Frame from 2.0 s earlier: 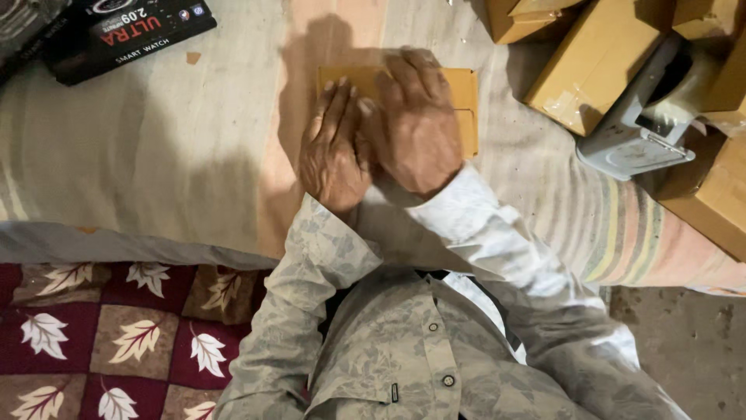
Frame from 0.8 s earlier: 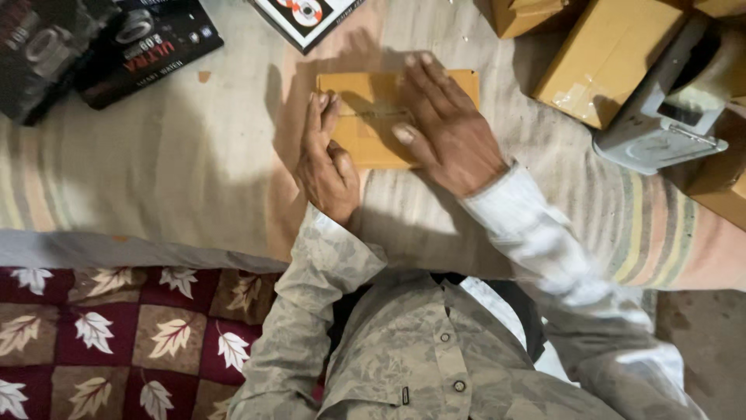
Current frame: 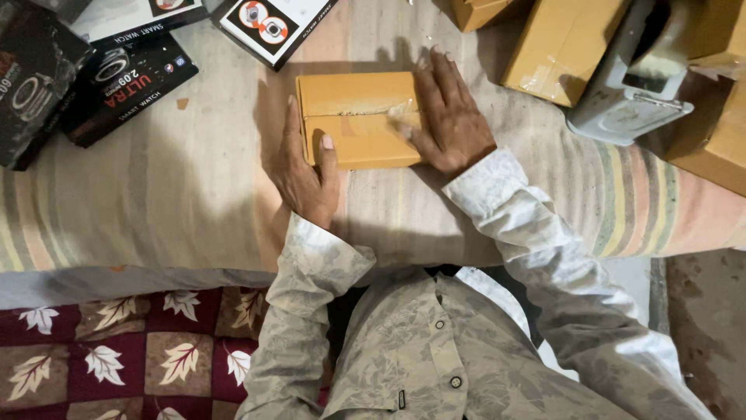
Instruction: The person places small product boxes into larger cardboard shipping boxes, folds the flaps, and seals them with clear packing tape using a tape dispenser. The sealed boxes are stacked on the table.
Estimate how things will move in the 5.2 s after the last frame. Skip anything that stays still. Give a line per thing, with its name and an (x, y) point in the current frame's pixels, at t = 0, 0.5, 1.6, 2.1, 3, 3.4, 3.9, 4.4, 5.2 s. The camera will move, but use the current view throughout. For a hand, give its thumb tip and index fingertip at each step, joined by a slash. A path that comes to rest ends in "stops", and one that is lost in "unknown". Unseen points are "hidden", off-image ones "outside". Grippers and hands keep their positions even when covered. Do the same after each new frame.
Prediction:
brown cardboard shipping box: (367, 119) (386, 118) (383, 127) (396, 130) (392, 96) (385, 139) (395, 142) stops
left hand: (316, 140)/(293, 105) (323, 102)/(305, 85) (380, 68)/(372, 78) (353, 126)/(329, 106) (414, 59)/(393, 9) (370, 114)/(347, 110) (384, 98)/(356, 96) (390, 107)/(367, 107) (373, 144)/(337, 111)
right hand: (399, 137)/(422, 68) (431, 136)/(437, 83) (390, 79)/(399, 78) (417, 158)/(466, 114) (442, 85)/(446, 87) (387, 108)/(413, 95) (395, 111)/(425, 82) (409, 109)/(431, 102) (434, 133)/(463, 96)

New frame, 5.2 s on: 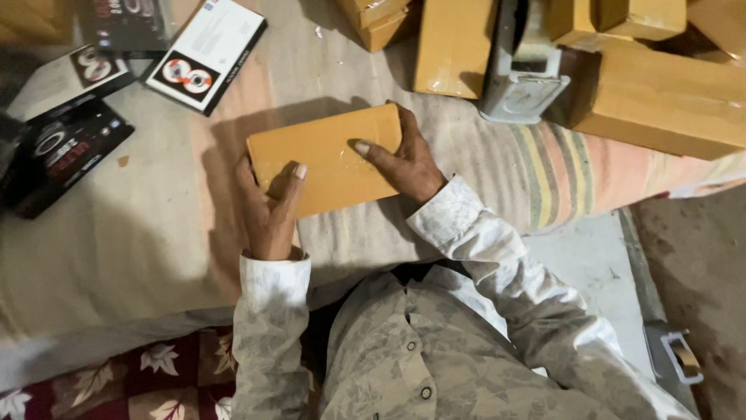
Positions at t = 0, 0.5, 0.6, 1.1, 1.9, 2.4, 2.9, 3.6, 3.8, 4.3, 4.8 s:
brown cardboard shipping box: (329, 159) (307, 132) (308, 137) (317, 132) (350, 160) outside hidden hidden hidden hidden hidden
black and white smartwatch box: (206, 55) (206, 55) (206, 55) (206, 55) (206, 55) (206, 55) (206, 55) (366, 150) (388, 169) (386, 170) (387, 176)
brown cardboard shipping box: hidden hidden hidden hidden hidden hidden (24, 6) (24, 6) (24, 6) outside (128, 39)
left hand: (297, 166)/(260, 140) (283, 137)/(237, 117) (316, 123)/(254, 92) (312, 111)/(268, 99) (236, 147)/(240, 129) (293, 145)/(291, 145) (278, 148)/(270, 138) (353, 193)/(319, 146) (251, 119)/(234, 109) outside unknown
right hand: (359, 142)/(386, 99) (336, 102)/(365, 68) (323, 120)/(362, 69) (326, 112)/(359, 80) (415, 150)/(416, 114) outside (639, 53)/(636, 48) (393, 197)/(408, 152) (383, 201)/(407, 144) (384, 196)/(403, 144) (389, 201)/(405, 148)

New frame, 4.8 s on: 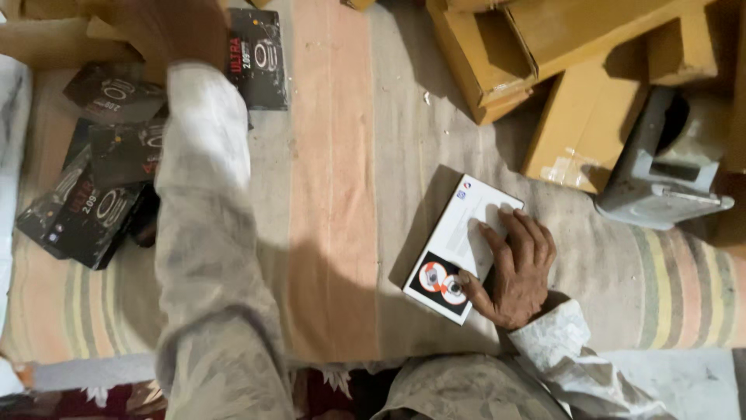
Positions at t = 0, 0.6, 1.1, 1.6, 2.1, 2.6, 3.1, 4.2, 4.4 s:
black and white smartwatch box: (463, 249) (454, 244) (585, 272) (346, 193) (367, 241) (426, 220) hidden hidden hidden
brown cardboard shipping box: (242, 95) (382, 203) (377, 192) (368, 231) (380, 237) (422, 212) (449, 214) (431, 218) (431, 218)
right hand: (461, 274)/(487, 225) (470, 223)/(500, 183) (633, 261)/(646, 214) (347, 212)/(322, 162) (357, 202)/(351, 173) (483, 230)/(498, 221) (521, 200)/(551, 166) (713, 183)/outside (686, 213)/(692, 219)

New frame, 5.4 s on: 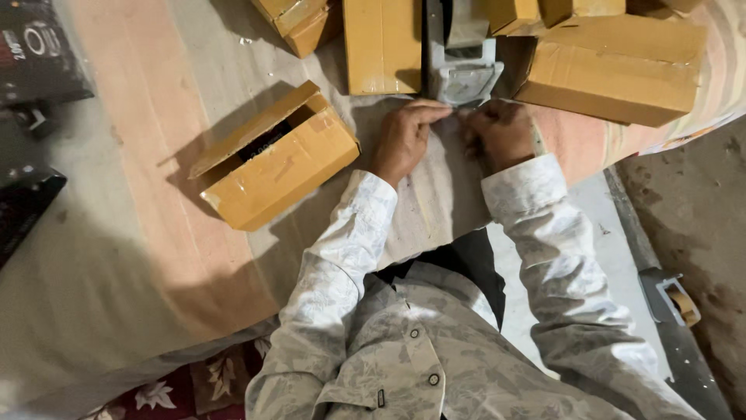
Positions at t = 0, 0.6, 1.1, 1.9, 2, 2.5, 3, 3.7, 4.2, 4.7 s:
brown cardboard shipping box: (277, 159) (285, 167) (283, 167) (276, 169) (258, 174) (267, 158) (273, 163) (280, 156) (255, 175) (268, 149)
left hand: (427, 119)/(443, 109) (307, 183)/(257, 157) (280, 197)/(239, 176) (281, 202)/(210, 175) (275, 203)/(199, 179) (289, 214)/(203, 184) (257, 201)/(194, 170) (258, 135)/(229, 147) (237, 194)/(222, 197) (249, 115)/(212, 77)
right hand: (466, 110)/(470, 118) (440, 184)/(441, 193) (280, 154)/(299, 144) unknown

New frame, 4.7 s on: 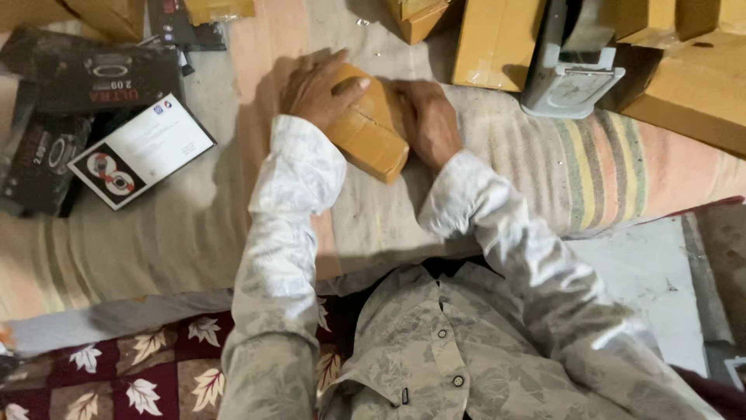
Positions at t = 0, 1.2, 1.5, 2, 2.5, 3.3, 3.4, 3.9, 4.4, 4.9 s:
brown cardboard shipping box: (364, 123) (358, 126) (358, 129) (373, 166) (366, 165) (363, 164) (356, 163) (365, 170) (415, 57) outside
left hand: (360, 87)/(335, 51) (328, 103)/(314, 96) (308, 101)/(280, 97) (301, 147)/(319, 147) (321, 142)/(313, 130) (311, 150)/(304, 141) (321, 156)/(308, 139) (317, 171)/(300, 141) (315, 170)/(322, 158) (328, 173)/(331, 164)
right hand: (403, 101)/(400, 86) (355, 89)/(374, 67) (387, 73)/(409, 72) (422, 132)/(420, 132) (385, 132)/(396, 124) (388, 132)/(403, 100) (359, 140)/(381, 99) (385, 157)/(407, 119) (506, 102)/(503, 80) outside

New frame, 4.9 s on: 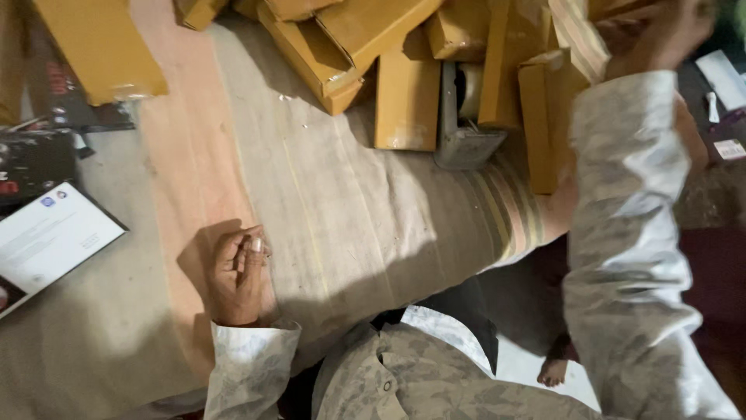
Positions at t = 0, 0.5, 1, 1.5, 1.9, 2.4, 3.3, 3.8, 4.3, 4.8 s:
brown cardboard shipping box: (624, 12) (629, 81) (629, 81) (629, 81) (629, 81) (629, 81) hidden hidden hidden hidden
black and white smartwatch box: (47, 243) (47, 243) (47, 243) (47, 243) (47, 243) (47, 243) (47, 243) outside (87, 220) (254, 224)
taped brown cardboard box: (407, 93) (407, 93) (407, 93) (407, 93) (407, 93) (398, 102) (530, 42) hidden hidden hidden
taped brown cardboard box: (548, 119) (548, 119) (632, 65) (585, 49) (528, 58) (528, 58) hidden hidden hidden hidden
left hand: (256, 244)/(258, 233) (270, 243)/(266, 233) (269, 243)/(264, 236) (270, 239)/(265, 232) (266, 238)/(260, 232) (256, 242)/(252, 236) (258, 235)/(255, 228) (154, 234)/(100, 190) (228, 218)/(90, 151) (183, 215)/(128, 197)
right hand: outside (680, 71)/(690, 65) (606, 72)/(693, 34) (546, 81)/(595, 27) (560, 52)/(577, 37) (363, 152)/(407, 97) (537, 21)/(546, 5) (346, 233)/(348, 206) (361, 230)/(376, 186) (300, 233)/(309, 170)

